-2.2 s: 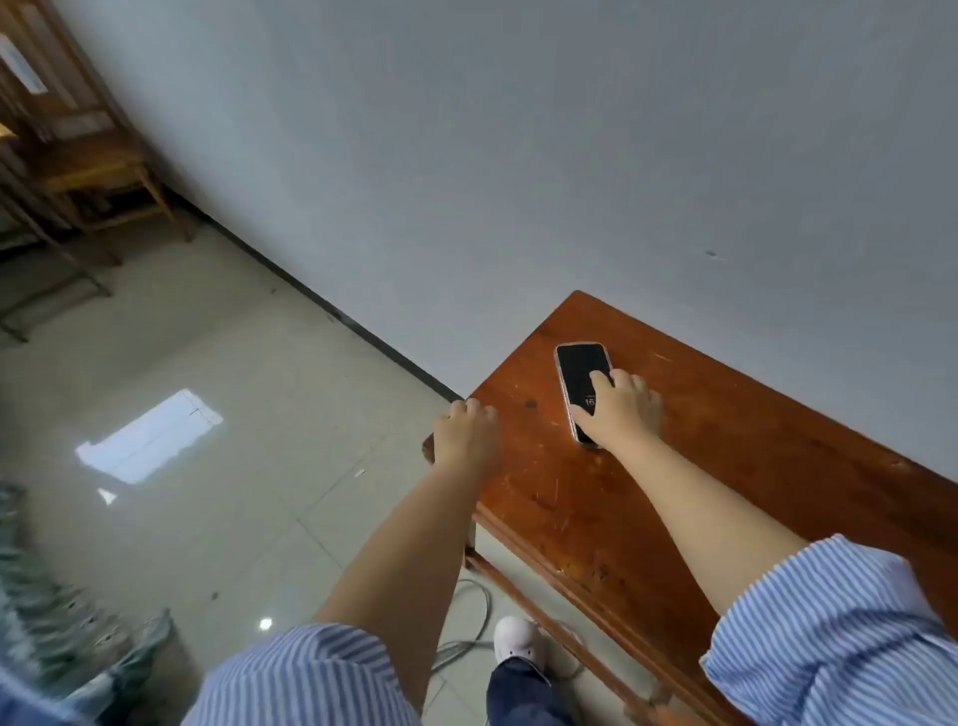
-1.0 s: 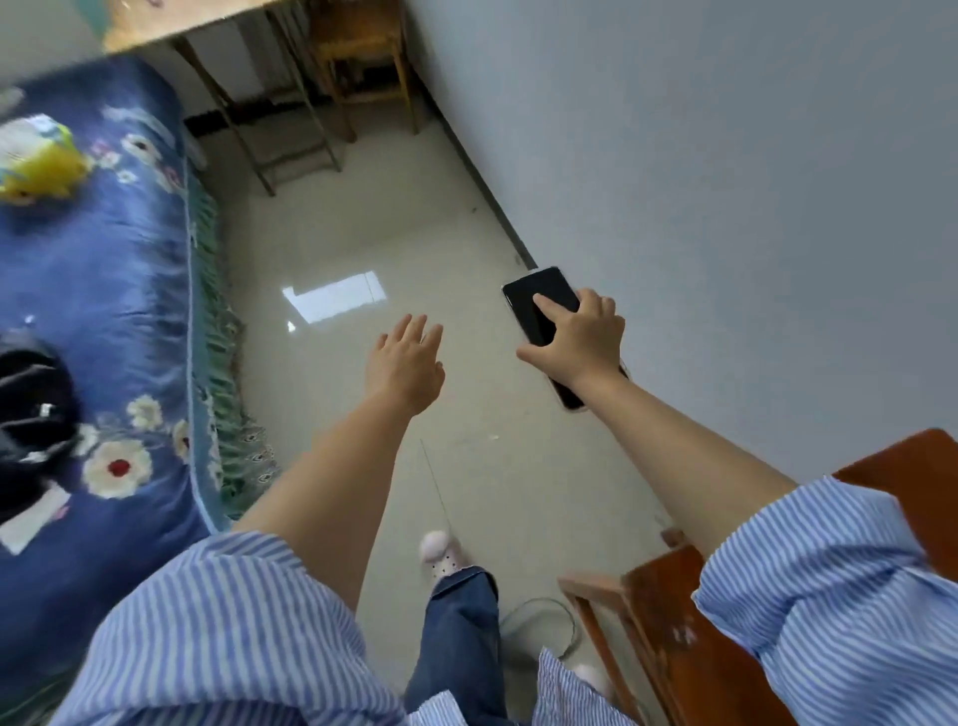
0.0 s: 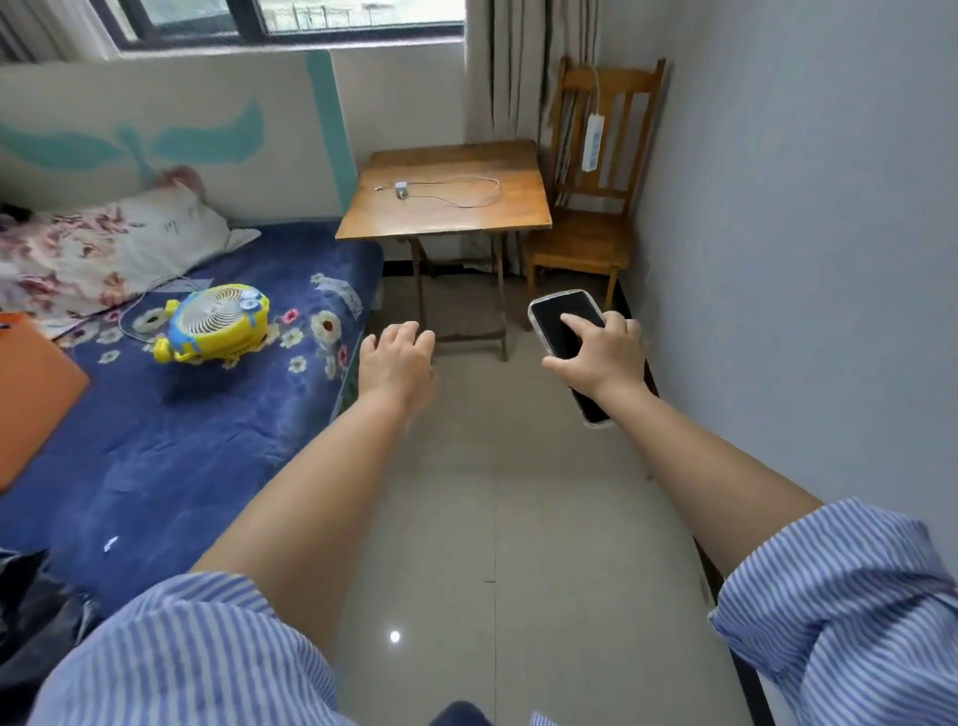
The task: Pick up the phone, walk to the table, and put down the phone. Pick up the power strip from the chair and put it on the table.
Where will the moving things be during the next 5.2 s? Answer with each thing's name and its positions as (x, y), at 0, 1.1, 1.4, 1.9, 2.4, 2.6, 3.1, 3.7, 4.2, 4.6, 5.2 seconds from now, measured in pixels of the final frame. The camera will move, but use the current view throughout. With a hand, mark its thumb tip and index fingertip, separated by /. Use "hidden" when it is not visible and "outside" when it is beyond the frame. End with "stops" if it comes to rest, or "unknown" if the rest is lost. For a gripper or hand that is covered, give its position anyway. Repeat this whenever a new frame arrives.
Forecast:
black smartphone in clear case: (581, 356) (428, 153) (405, 178) (382, 207) (379, 198) (394, 186) stops
white power strip: (593, 142) (593, 142) (593, 142) (593, 142) (593, 142) (593, 142) (593, 142) (593, 142) (588, 142) (587, 136) (549, 105)
left hand: (425, 362)/(426, 332) (361, 172)/(358, 171) (353, 194)/(351, 197) (362, 228)/(349, 225) (356, 207)/(351, 209) (377, 171)/(372, 172) (483, 108)/(482, 108) (570, 81)/(566, 77) (592, 87)/(588, 97) (589, 85)/(588, 89) (554, 52)/(556, 54)
right hand: (546, 354)/(566, 312) (415, 160)/(418, 146) (391, 187)/(391, 178) (373, 216)/(370, 206) (385, 200)/(384, 195) (410, 171)/(411, 167) (532, 106)/(535, 102) (618, 62)/(620, 60) (615, 77)/(612, 70) (618, 77)/(611, 70) (608, 79)/(603, 68)

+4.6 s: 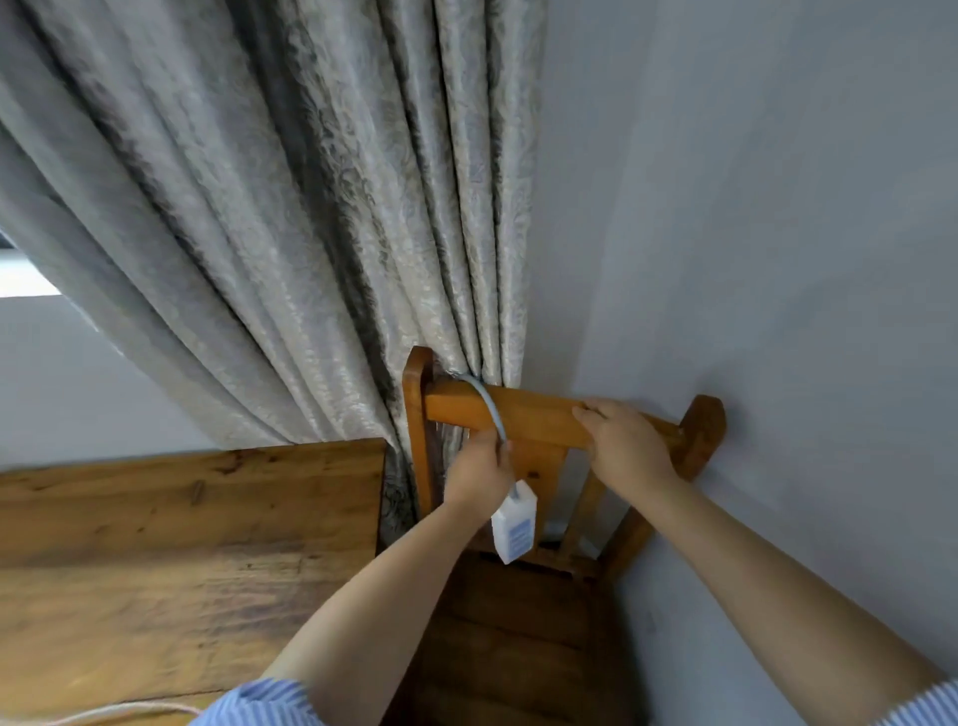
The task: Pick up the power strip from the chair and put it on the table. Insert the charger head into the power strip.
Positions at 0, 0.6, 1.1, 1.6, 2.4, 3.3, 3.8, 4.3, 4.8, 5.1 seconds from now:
white power strip: (515, 521) (393, 477) (256, 652) outside outside (99, 653) (161, 616) (142, 619) stops
left hand: (508, 440)/(506, 457) (386, 361)/(388, 389) (262, 502)/(277, 521) outside outside (94, 673)/(127, 602) (166, 634)/(183, 570) outside outside outside
right hand: (596, 432)/(574, 394) (568, 433)/(551, 384) (504, 510)/(485, 503) outside (81, 666)/(85, 624) (290, 620)/(299, 603) (324, 594)/(319, 573) outside outside/(119, 725) outside

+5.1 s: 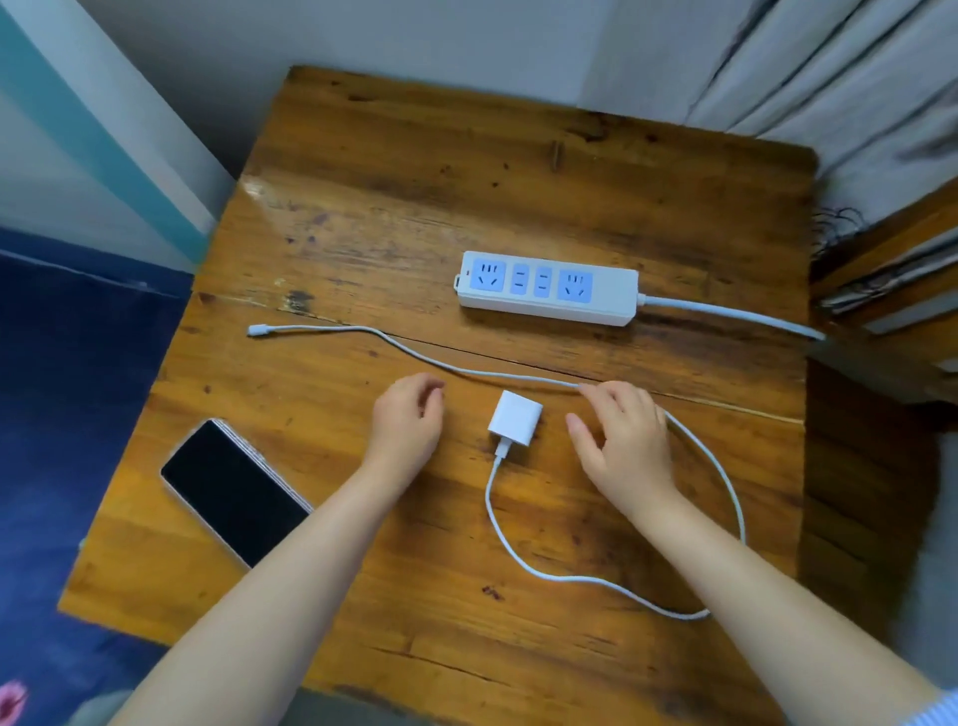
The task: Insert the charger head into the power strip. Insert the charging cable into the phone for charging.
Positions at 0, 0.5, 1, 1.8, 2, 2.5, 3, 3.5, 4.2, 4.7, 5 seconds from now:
black smartphone in clear case: (239, 495) (239, 495) (239, 495) (239, 495) (239, 495) (239, 495) (239, 495) (237, 501) (242, 511) (325, 511) (367, 521)
white charger head: (515, 418) (517, 420) (579, 354) hidden hidden hidden hidden (543, 271) stops
white charging cable: (700, 446) (700, 446) (729, 413) (613, 322) (610, 321) (599, 326) (585, 335) (599, 337) (597, 353) (621, 348) (660, 349)
left hand: (430, 391)/(438, 385) (421, 371)/(406, 345) (436, 356)/(400, 332) (434, 354)/(399, 331) (436, 353)/(400, 332) (424, 352)/(402, 331) (375, 408)/(367, 367) (227, 518)/(281, 443) (271, 547)/(286, 444) (351, 554)/(330, 451) (390, 569)/(372, 462)
right hand: (572, 425)/(576, 400) (496, 430)/(517, 393) (574, 380)/(579, 332) (549, 276)/(542, 271) (536, 286)/(525, 277) (533, 293)/(520, 280) (512, 284)/(509, 269) (326, 356)/(300, 329) (378, 421)/(365, 403) (415, 481)/(434, 497) (461, 479)/(468, 496)

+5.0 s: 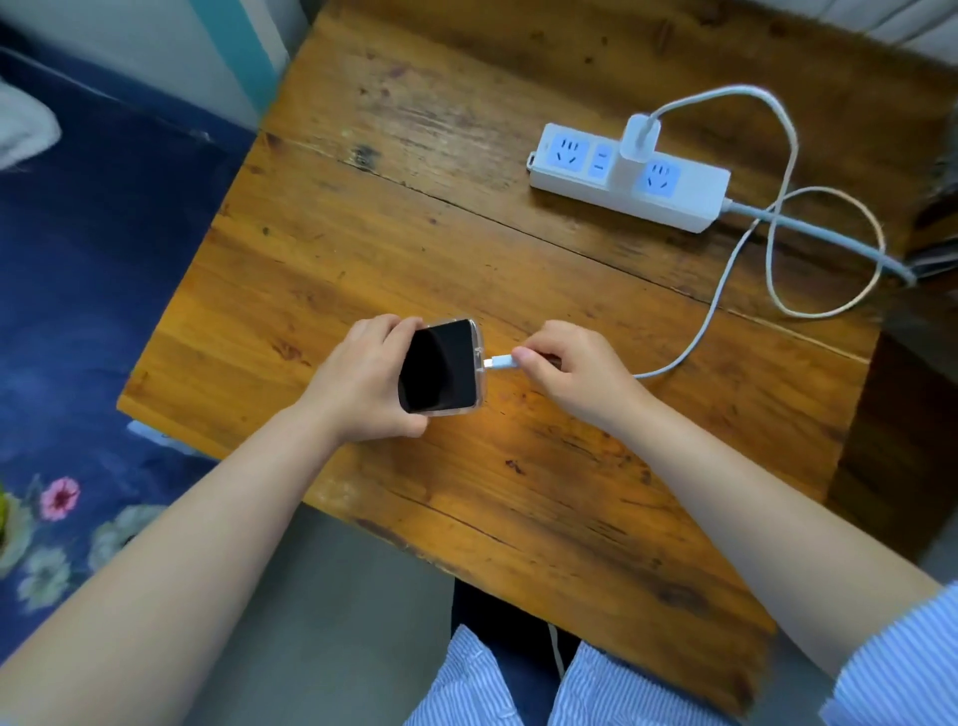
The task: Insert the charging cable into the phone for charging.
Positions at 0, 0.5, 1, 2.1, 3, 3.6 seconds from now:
black smartphone in clear case: (412, 368) (432, 386) (443, 403) (396, 372) (287, 292) (271, 289)
white charging cable: (756, 225) (775, 229) (774, 229) (769, 226) (717, 207) (718, 196)
left hand: (425, 420)/(420, 321) (444, 438)/(434, 337) (456, 451)/(445, 350) (410, 413)/(415, 321) (302, 335)/(320, 243) (468, 288)/(437, 246)
right hand: (511, 342)/(513, 364) (532, 357)/(531, 363) (528, 373)/(529, 382) (492, 365)/(492, 373) (480, 312)/(472, 314) (531, 301)/(523, 293)

